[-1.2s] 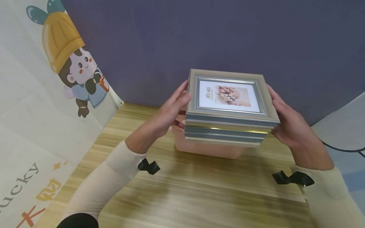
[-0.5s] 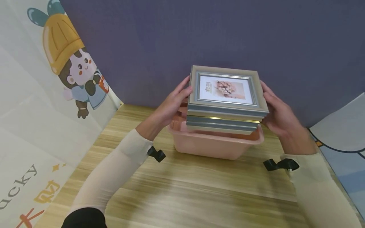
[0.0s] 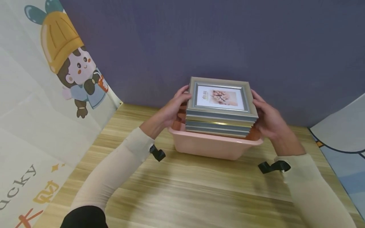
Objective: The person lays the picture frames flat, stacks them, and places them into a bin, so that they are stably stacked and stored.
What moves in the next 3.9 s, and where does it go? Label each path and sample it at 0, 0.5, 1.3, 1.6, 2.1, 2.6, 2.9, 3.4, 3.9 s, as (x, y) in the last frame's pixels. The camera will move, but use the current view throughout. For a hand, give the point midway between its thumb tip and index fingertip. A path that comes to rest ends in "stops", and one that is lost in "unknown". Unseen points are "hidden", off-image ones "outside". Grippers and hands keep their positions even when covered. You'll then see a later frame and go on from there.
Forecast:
stack of picture frames: (220, 106) (217, 111) (217, 114) (215, 115) (214, 116) (213, 126) stops
left hand: (192, 89) (192, 95) (193, 99) (192, 98) (193, 101) (195, 102) (196, 100) (202, 97) (211, 115)
right hand: (254, 93) (250, 100) (247, 103) (244, 102) (241, 107) (238, 110) (240, 107) (244, 98) (239, 114)

